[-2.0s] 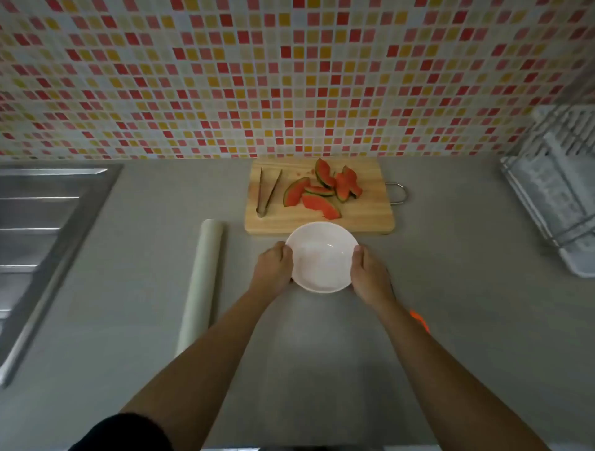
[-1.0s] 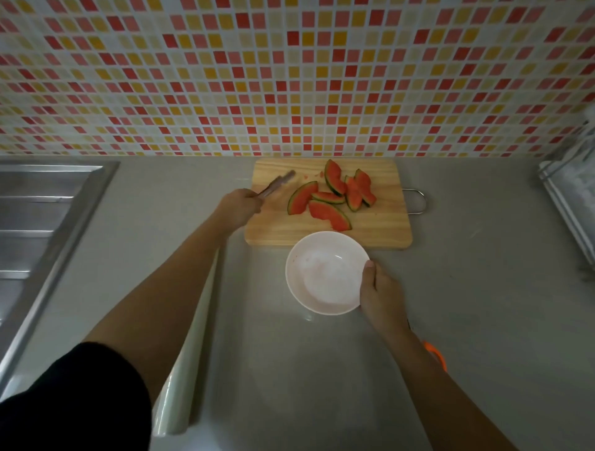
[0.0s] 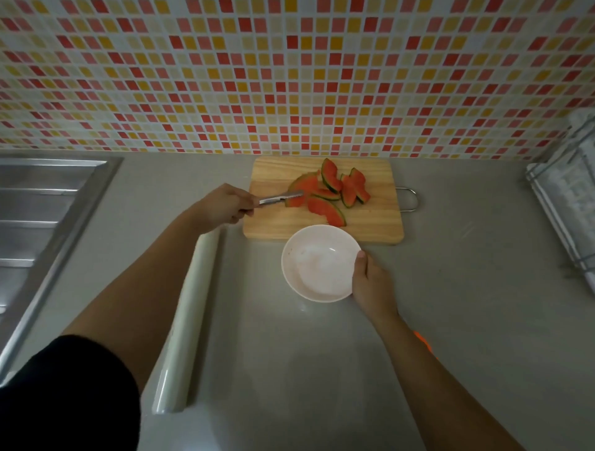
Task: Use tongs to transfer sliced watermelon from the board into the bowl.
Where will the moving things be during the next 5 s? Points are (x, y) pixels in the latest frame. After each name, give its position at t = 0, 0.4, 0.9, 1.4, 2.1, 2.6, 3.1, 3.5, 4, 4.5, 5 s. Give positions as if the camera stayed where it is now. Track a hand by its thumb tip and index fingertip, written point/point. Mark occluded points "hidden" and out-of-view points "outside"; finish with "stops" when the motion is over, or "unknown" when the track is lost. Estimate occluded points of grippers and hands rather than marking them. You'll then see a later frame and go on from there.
metal tongs: (275, 199) (297, 255) (279, 192) (299, 191) (294, 243) (283, 187) (308, 195) (288, 200) (295, 202) (288, 210) (293, 250)
watermelon slice: (299, 189) (318, 260) (313, 264) (313, 264) (313, 264) (313, 264) (313, 264) (313, 264) (313, 264) (313, 264) hidden
small watermelon slice: (325, 193) (325, 193) (325, 193) (324, 188) (321, 257) (327, 276) stops
watermelon slice: (326, 210) (326, 210) (326, 210) (326, 210) (326, 210) (326, 210) (326, 210) (317, 209) (315, 211) (317, 210) (313, 260)
left hand: (257, 201)/(257, 212) (282, 243)/(274, 252) (265, 197)/(260, 206) (280, 196)/(280, 204) (276, 227)/(277, 235) (266, 187)/(269, 188) (293, 191)/(306, 183) (276, 200)/(281, 199) (282, 201)/(289, 202) (268, 218)/(276, 211) (282, 253)/(282, 247)

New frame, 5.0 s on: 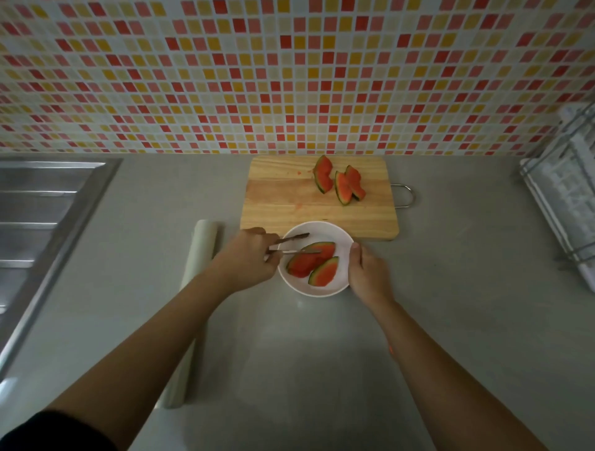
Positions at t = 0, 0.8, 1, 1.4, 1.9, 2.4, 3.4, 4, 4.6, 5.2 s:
metal tongs: (288, 245) (292, 181) (287, 184) (291, 181) (287, 186) (272, 200) (321, 189) (327, 186) (296, 200) (309, 186)
watermelon slice: (323, 174) (308, 179) (306, 180) (307, 181) (312, 182) (312, 194) (315, 258) stops
watermelon slice: (342, 188) (342, 188) (342, 188) (342, 188) (342, 188) (342, 188) (342, 188) (344, 185) (329, 188) (338, 183)
left hand: (278, 249)/(278, 243) (284, 187)/(277, 193) (276, 186)/(272, 188) (280, 184)/(277, 195) (274, 194)/(274, 195) (255, 206)/(261, 207) (308, 193)/(305, 200) (312, 191)/(309, 199) (283, 203)/(285, 208) (297, 195)/(298, 202)

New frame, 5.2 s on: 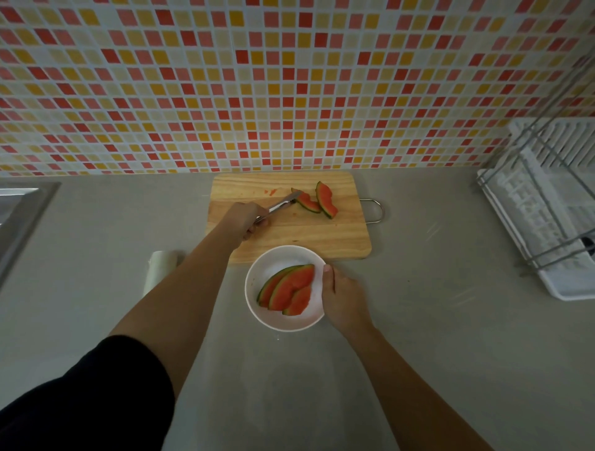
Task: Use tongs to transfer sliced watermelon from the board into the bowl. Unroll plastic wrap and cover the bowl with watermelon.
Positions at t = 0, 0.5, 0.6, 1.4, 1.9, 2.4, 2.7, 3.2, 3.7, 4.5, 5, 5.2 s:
white bowl: (286, 288) (286, 288) (286, 288) (286, 288) (286, 288) (286, 288) (286, 288) (287, 288) (286, 288) (285, 327) stops
metal tongs: (277, 206) (273, 201) (266, 200) (276, 205) (304, 202) (254, 232) (267, 273) (232, 206) (235, 203) (234, 212) stops
watermelon slice: (307, 201) (304, 194) (303, 194) (313, 327) stops
watermelon slice: (326, 200) (326, 200) (326, 200) (326, 200) (327, 200) (288, 242) (294, 284) (299, 302) stops
roll of plastic wrap: (159, 269) (159, 269) (159, 269) (159, 269) (159, 269) (159, 269) (159, 269) (159, 269) (159, 269) (159, 269) (159, 269) (150, 356)
left hand: (265, 216)/(267, 224) (260, 207)/(261, 214) (253, 206)/(253, 214) (260, 199)/(254, 209) (288, 201)/(290, 209) (232, 221)/(225, 233) (246, 261)/(253, 267) (230, 211)/(225, 223) (236, 213)/(228, 221) (237, 300)/(231, 331) (128, 313)/(133, 309) (153, 315)/(153, 318)
right hand: (327, 265)/(321, 286) (327, 265)/(321, 284) (328, 264)/(321, 282) (331, 264)/(321, 291) (328, 265)/(321, 286) (328, 262)/(321, 278) (327, 261)/(320, 278) (326, 262)/(320, 285) (327, 263)/(322, 286) (328, 293)/(320, 309) stops

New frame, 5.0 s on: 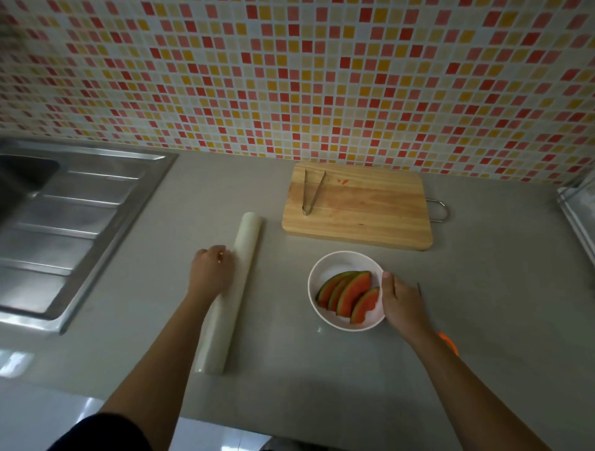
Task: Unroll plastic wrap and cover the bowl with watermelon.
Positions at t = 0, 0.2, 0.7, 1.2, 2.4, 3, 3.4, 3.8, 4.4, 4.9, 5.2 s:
roll of plastic wrap: (231, 290) (236, 288) (252, 292) (270, 277) (376, 273) (374, 277) (367, 279) (372, 277) (365, 264) (369, 252) (371, 242)
left hand: (225, 252)/(226, 253) (241, 259)/(238, 264) (252, 259)/(247, 251) (275, 245)/(274, 254) (380, 239)/(378, 233) (375, 238)/(374, 230) (364, 240)/(369, 236) (369, 241)/(375, 236) (361, 226)/(371, 230) (361, 212)/(376, 222) (363, 204)/(380, 215)
right hand: (387, 272)/(378, 290) (386, 272)/(377, 288) (388, 272)/(377, 288) (401, 249)/(396, 242) (409, 180)/(405, 187) (399, 180)/(398, 182) (406, 182)/(396, 195) (409, 185)/(403, 200) (401, 203)/(394, 207) (393, 216)/(388, 226) (380, 238)/(382, 241)

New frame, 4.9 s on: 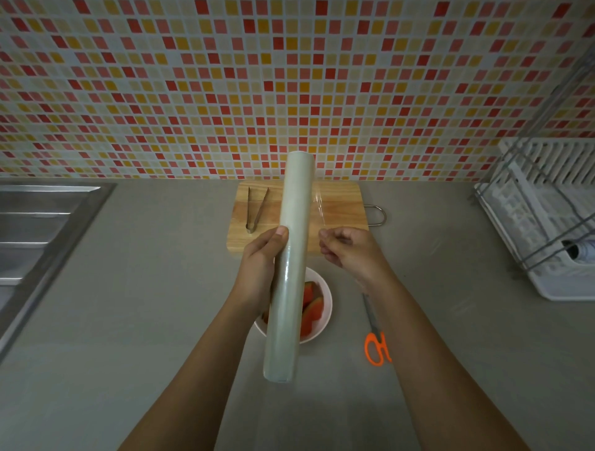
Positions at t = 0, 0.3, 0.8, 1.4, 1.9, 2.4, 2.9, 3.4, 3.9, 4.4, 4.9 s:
roll of plastic wrap: (291, 265) (290, 255) (289, 236) (287, 221) (282, 212) (284, 210) (280, 203) (287, 241) (291, 260) (291, 262) (298, 279)
left hand: (286, 226)/(301, 235) (285, 219)/(302, 228) (284, 209)/(300, 216) (278, 196)/(295, 203) (272, 187)/(290, 196) (268, 186)/(276, 192) (282, 184)/(273, 179) (277, 208)/(285, 209) (281, 220)/(299, 237) (279, 230)/(297, 249) (281, 241)/(305, 262)
right hand: (318, 227)/(316, 236) (308, 249)/(311, 252) (302, 268)/(305, 269) (311, 267)/(315, 270) (314, 281)/(317, 286) (295, 291)/(303, 280) (304, 287)/(307, 286) (352, 258)/(326, 280) (318, 227)/(294, 260) (341, 234)/(330, 253) (326, 233)/(315, 257)

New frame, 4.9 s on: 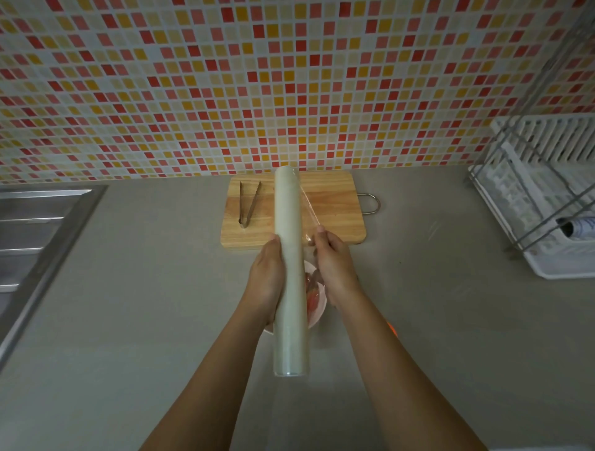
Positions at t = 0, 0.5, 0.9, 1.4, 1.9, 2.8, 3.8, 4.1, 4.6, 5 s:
roll of plastic wrap: (290, 271) (286, 282) (294, 282) (299, 284) (300, 289) (286, 287) (251, 290) (246, 294) (226, 293) (222, 303)
left hand: (270, 233)/(297, 254) (279, 243)/(290, 264) (292, 245)/(284, 255) (297, 248)/(289, 259) (295, 253)/(290, 263) (285, 260)/(291, 267) (270, 275)/(249, 274) (250, 273)/(251, 280) (245, 277)/(226, 279) (226, 285)/(232, 281)
right hand: (316, 223)/(307, 248) (337, 235)/(322, 251) (343, 241)/(320, 260) (307, 213)/(304, 227) (324, 223)/(313, 239) (331, 259)/(320, 271) (331, 258)/(321, 267) (331, 259)/(322, 267) (331, 259)/(321, 271) (332, 261)/(322, 272)

